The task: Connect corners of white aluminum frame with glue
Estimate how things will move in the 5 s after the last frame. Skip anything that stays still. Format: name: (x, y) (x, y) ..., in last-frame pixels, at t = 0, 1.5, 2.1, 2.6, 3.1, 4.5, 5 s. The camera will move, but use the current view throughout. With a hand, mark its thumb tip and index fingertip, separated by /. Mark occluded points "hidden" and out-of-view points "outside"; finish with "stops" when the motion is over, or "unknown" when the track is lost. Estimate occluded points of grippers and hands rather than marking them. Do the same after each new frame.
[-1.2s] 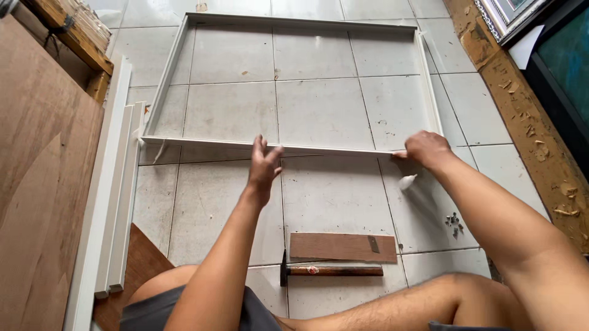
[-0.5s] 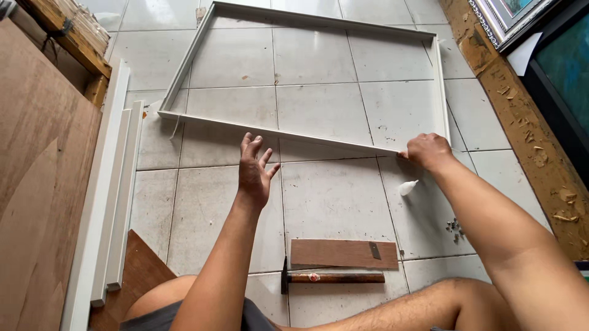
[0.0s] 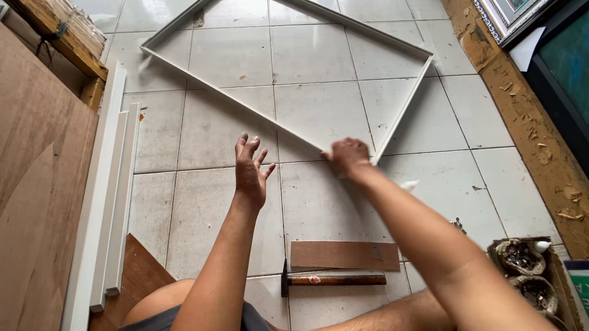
white rectangular aluminum frame: (290, 69) (281, 100) (275, 110) (275, 119) (274, 129) (302, 202) (307, 208)
left hand: (258, 138)/(246, 133) (266, 198)/(242, 200) (280, 198)/(250, 203) (264, 197)/(260, 202) (272, 177)/(262, 179) (272, 124)/(274, 98) (278, 125)/(285, 101)
right hand: (323, 153)/(338, 161) (337, 197)/(329, 196) (338, 182)/(349, 185) (340, 163)/(345, 174) (355, 156)/(362, 162) (328, 244)/(353, 240) (342, 232)/(368, 237)

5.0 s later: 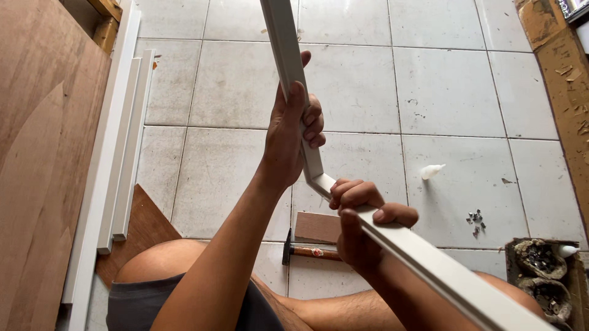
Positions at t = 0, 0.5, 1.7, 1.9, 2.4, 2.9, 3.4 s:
white rectangular aluminum frame: (318, 179) (340, 193) (332, 199) (328, 196) (334, 193) (334, 99) (319, 89)
left hand: (297, 82)/(308, 56) (276, 111)/(295, 137) (282, 119)/(294, 145) (283, 105)/(294, 135) (278, 108)/(292, 137) (275, 157)/(287, 175) (272, 167)/(283, 184)
right hand: (353, 211)/(382, 219) (396, 164)/(421, 162) (383, 165)/(401, 162) (381, 171)/(400, 174) (383, 174)/(404, 178) (361, 172)/(375, 169) (350, 175)/(362, 172)

